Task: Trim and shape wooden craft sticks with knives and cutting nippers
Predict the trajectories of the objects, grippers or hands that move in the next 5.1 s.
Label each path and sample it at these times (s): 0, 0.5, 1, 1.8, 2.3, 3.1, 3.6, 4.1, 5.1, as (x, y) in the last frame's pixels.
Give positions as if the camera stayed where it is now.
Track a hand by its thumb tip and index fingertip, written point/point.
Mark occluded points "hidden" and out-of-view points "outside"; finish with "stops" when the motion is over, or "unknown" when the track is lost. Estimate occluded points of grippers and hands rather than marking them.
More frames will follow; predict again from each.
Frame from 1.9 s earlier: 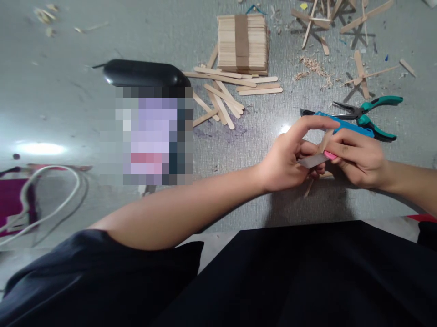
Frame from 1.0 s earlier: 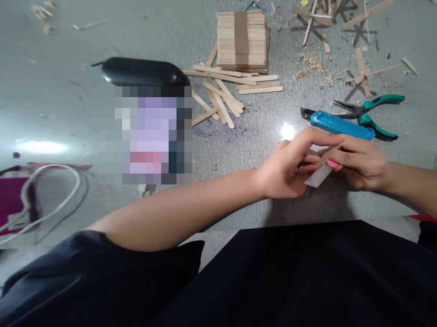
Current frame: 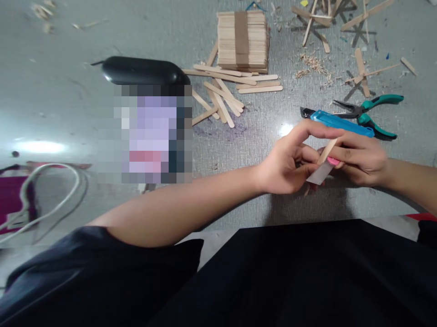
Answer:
pink-handled knife: (332, 162) (328, 158) (334, 156) (335, 151) (334, 151) (333, 152) (333, 152) (334, 154) (329, 153)
notched wooden craft stick: (326, 153) (323, 150) (327, 147) (324, 141) (326, 143) (326, 143) (326, 143) (325, 146) (321, 146)
left hand: (327, 174)/(336, 136) (329, 173)/(334, 133) (335, 168)/(340, 116) (332, 161)/(339, 116) (329, 167)/(341, 115) (331, 165)/(340, 120) (329, 167)/(342, 119) (327, 168)/(342, 115) (330, 165)/(340, 127)
right hand: (329, 170)/(314, 168) (327, 165)/(313, 163) (331, 165)/(316, 158) (333, 159)/(317, 150) (331, 160)/(316, 152) (330, 161)/(315, 152) (330, 162)/(315, 154) (333, 162)/(316, 150) (328, 161)/(312, 157)

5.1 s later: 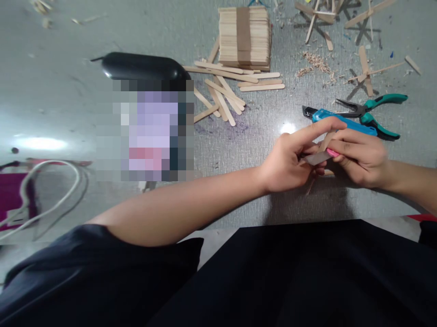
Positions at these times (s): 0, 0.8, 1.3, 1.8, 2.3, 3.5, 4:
pink-handled knife: (331, 153) (333, 156) (332, 159) (329, 156) (329, 156) (336, 153) (340, 150)
notched wooden craft stick: (324, 145) (322, 148) (322, 155) (320, 150) (321, 149) (323, 148) (326, 146)
left hand: (332, 165)/(342, 127) (329, 164)/(335, 129) (327, 169)/(336, 145) (329, 164)/(331, 137) (335, 168)/(332, 136) (330, 169)/(339, 121) (327, 170)/(349, 118)
right hand: (330, 161)/(314, 156) (334, 163)/(312, 156) (331, 167)/(316, 165) (329, 163)/(311, 159) (329, 164)/(310, 162) (336, 161)/(315, 155) (339, 158)/(321, 153)

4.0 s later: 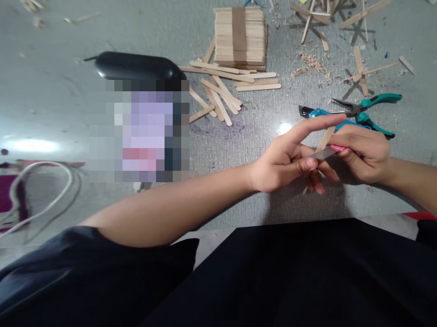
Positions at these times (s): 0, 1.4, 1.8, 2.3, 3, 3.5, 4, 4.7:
left hand: (323, 169)/(345, 117) (321, 166)/(330, 114) (324, 166)/(335, 114) (324, 168)/(335, 116) (321, 169)/(331, 113) (325, 169)/(332, 113) (325, 173)/(332, 114) (321, 171)/(338, 118)

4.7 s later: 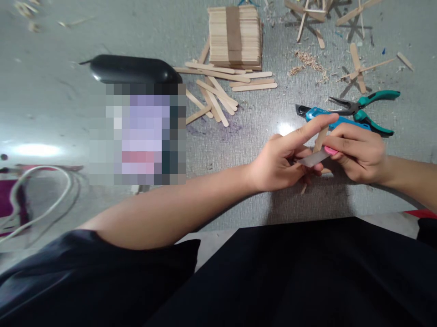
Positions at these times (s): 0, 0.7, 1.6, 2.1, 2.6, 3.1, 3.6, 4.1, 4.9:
pink-handled knife: (329, 151) (331, 151) (332, 144) (332, 143) (331, 143) (331, 144) (330, 142) (328, 143) (329, 138)
notched wooden craft stick: (319, 143) (319, 146) (314, 138) (315, 135) (316, 134) (314, 136) (310, 134) (309, 134) (309, 130)
left hand: (319, 170)/(335, 116) (322, 176)/(335, 118) (317, 159)/(329, 104) (317, 152)/(326, 96) (315, 152)/(329, 100) (320, 160)/(328, 110) (323, 154)/(328, 106) (322, 150)/(324, 100) (324, 142)/(325, 102)
right hand: (328, 158)/(309, 149) (330, 160)/(311, 151) (333, 157)/(313, 149) (330, 155)/(315, 147) (331, 155)/(316, 151) (329, 152)/(312, 148) (328, 152)/(313, 148) (326, 152)/(312, 149) (328, 146)/(320, 148)

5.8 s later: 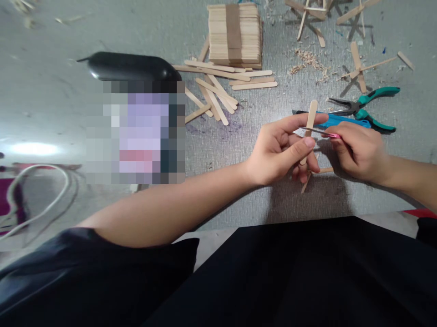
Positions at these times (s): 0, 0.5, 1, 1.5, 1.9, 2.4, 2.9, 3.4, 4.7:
pink-handled knife: (331, 135) (332, 135) (332, 137) (331, 134) (331, 135) (334, 132) (333, 135) (347, 157) (323, 166)
notched wooden craft stick: (310, 124) (313, 122) (320, 125) (319, 124) (320, 125) (318, 126) (320, 129) (309, 107) (315, 114)
narrow wooden stick piece: (322, 170) (322, 170) (322, 170) (322, 170) (322, 170) (322, 170) (322, 170) (322, 170) (310, 160)
left hand: (323, 137)/(329, 118) (323, 139)/(334, 111) (328, 144)/(336, 115) (330, 141)/(336, 113) (331, 143)/(335, 113) (326, 149)/(334, 112) (327, 151)/(324, 107) (312, 126)/(310, 99) (317, 126)/(317, 106)
right hand: (329, 143)/(316, 142) (331, 143)/(317, 141) (330, 143)/(317, 144) (329, 139)/(316, 142) (329, 140)/(314, 141) (332, 140)/(321, 142) (330, 141)/(318, 143) (328, 155)/(326, 157) (313, 160)/(317, 158)

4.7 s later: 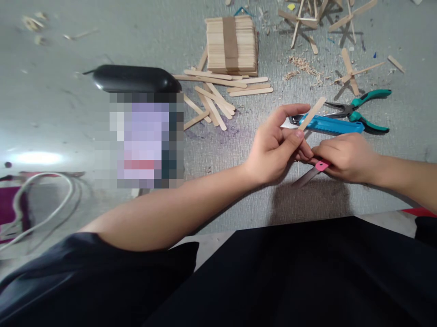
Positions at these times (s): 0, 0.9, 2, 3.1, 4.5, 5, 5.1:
pink-handled knife: (320, 167) (328, 167) (337, 124) (355, 155) (350, 159) stops
notched wooden craft stick: (309, 117) (307, 116) (302, 135) (302, 143) (310, 141) stops
left hand: (310, 129)/(312, 109) (302, 122)/(302, 118) (297, 135)/(302, 140) (296, 146)/(296, 145) (298, 144)/(301, 149) stops
right hand: (310, 162)/(314, 160) (314, 162)/(314, 160) (340, 145)/(317, 139) (350, 151)/(328, 155) (341, 162)/(330, 165) (343, 154)/(331, 163) (343, 155)/(332, 164)

